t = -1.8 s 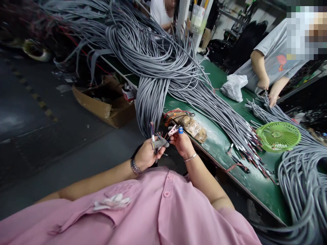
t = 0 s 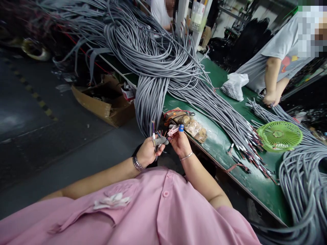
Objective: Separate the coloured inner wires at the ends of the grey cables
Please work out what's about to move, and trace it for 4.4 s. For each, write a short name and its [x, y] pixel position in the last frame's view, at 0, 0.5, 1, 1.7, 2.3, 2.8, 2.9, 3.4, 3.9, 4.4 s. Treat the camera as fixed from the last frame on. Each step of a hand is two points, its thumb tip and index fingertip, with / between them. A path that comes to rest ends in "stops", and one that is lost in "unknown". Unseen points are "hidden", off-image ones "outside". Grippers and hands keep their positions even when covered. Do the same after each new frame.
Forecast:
left hand: [165, 139]/[163, 141] [161, 140]/[160, 141] [163, 136]/[162, 139] [162, 142]/[160, 145] [164, 144]/[162, 147] [163, 142]/[162, 142] [163, 143]/[164, 142] [161, 140]/[163, 138] [163, 141]/[164, 139] [165, 148]/[169, 146]
right hand: [181, 125]/[172, 128] [178, 128]/[172, 131] [178, 126]/[172, 129] [173, 137]/[169, 142] [171, 139]/[169, 141] [168, 141]/[169, 142] [168, 141]/[170, 142] [182, 126]/[171, 129] [182, 126]/[172, 130] [183, 134]/[177, 136]

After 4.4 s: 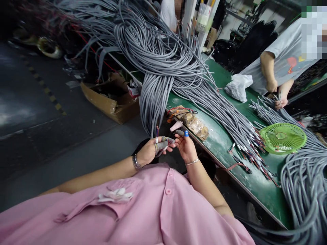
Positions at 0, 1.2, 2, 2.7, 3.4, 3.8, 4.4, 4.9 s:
grey cable ends with coloured inner wires: [160, 140] [161, 152] [159, 141] [160, 145] [159, 146] [160, 145] [162, 144] [161, 149]
left hand: [168, 143]/[172, 142] [162, 158]/[162, 157] [160, 144]/[160, 146] [162, 149]/[161, 152] [161, 148]/[160, 152] [161, 148]/[160, 150] [163, 146]/[161, 147] [162, 150]/[160, 153]
right hand: [185, 131]/[179, 133] [164, 153]/[167, 152] [164, 146]/[167, 147] [165, 144]/[166, 145] [164, 144]/[164, 145] [165, 143]/[165, 145] [168, 143]/[169, 145] [167, 146]/[167, 144]

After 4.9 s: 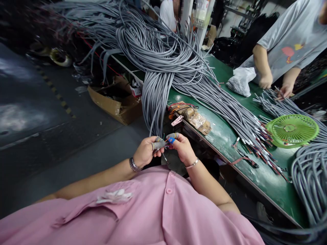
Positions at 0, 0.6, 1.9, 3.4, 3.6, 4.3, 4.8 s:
grey cable ends with coloured inner wires: [163, 142] [162, 140] [165, 129] [167, 130] [166, 130] stops
left hand: [164, 144]/[162, 147] [163, 142]/[161, 145] [165, 129]/[165, 131] [168, 131]/[167, 133] [168, 131]/[166, 134] [167, 129]/[166, 131] [165, 130]/[164, 132]
right hand: [169, 139]/[169, 138] [169, 137]/[169, 137] [184, 115]/[176, 118] [185, 116]/[176, 120] stops

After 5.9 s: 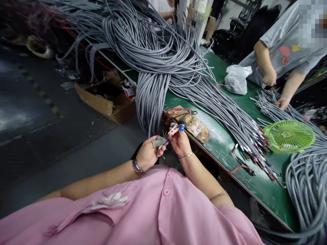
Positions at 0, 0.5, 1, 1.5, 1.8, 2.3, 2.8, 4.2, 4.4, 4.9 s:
grey cable ends with coloured inner wires: [162, 140] [160, 140] [162, 138] [160, 140] [160, 138] [162, 137] [162, 139] [161, 150] [161, 146] [161, 147]
left hand: [164, 141]/[163, 142] [161, 141]/[160, 143] [163, 139]/[162, 140] [161, 141]/[160, 142] [161, 140]/[160, 141] [164, 139]/[162, 141] [164, 140]/[162, 142] [166, 155]/[166, 156] [164, 146]/[163, 148] [166, 151]/[165, 154]
right hand: [182, 124]/[173, 126] [180, 127]/[173, 128] [182, 125]/[174, 128] [184, 125]/[173, 129] [181, 127]/[175, 130] [181, 126]/[175, 129] [180, 126]/[173, 129] [166, 150]/[167, 150] [170, 145]/[169, 143] [165, 145]/[167, 146]

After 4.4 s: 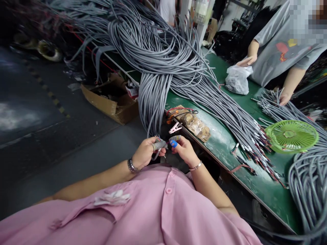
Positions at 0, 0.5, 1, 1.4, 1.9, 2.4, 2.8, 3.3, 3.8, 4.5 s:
grey cable ends with coloured inner wires: [162, 144] [163, 144] [158, 141] [157, 139] [159, 140] [158, 138] [161, 136] stops
left hand: [165, 144]/[164, 146] [167, 148]/[166, 152] [161, 141]/[161, 143] [160, 139]/[160, 140] [163, 142]/[162, 143] [160, 139]/[160, 141] [164, 138]/[164, 140] [168, 140]/[166, 142] [164, 140]/[163, 143] [164, 138]/[163, 140]
right hand: [170, 142]/[170, 141] [166, 143]/[168, 144] [166, 140]/[168, 141] [166, 141]/[168, 143] [168, 138]/[168, 140] [180, 131]/[176, 136] [182, 125]/[174, 130] [182, 123]/[174, 126] [180, 126]/[174, 128] [183, 123]/[174, 126]

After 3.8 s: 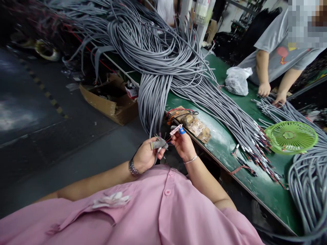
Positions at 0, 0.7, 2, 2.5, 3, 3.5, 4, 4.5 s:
grey cable ends with coloured inner wires: [161, 141] [162, 138] [162, 137] [159, 139] [161, 137] [161, 138] [162, 145] [165, 147]
left hand: [165, 142]/[163, 145] [164, 140]/[164, 142] [165, 139]/[164, 140] [162, 140]/[162, 142] [164, 137]/[162, 139] [163, 139]/[163, 141] [164, 147]/[164, 149] [169, 154]/[168, 157]
right hand: [181, 127]/[175, 130] [183, 124]/[174, 127] [182, 125]/[174, 128] [182, 127]/[175, 129] [183, 126]/[175, 128] [185, 126]/[177, 129] [170, 142]/[171, 143] [171, 142]/[169, 144]

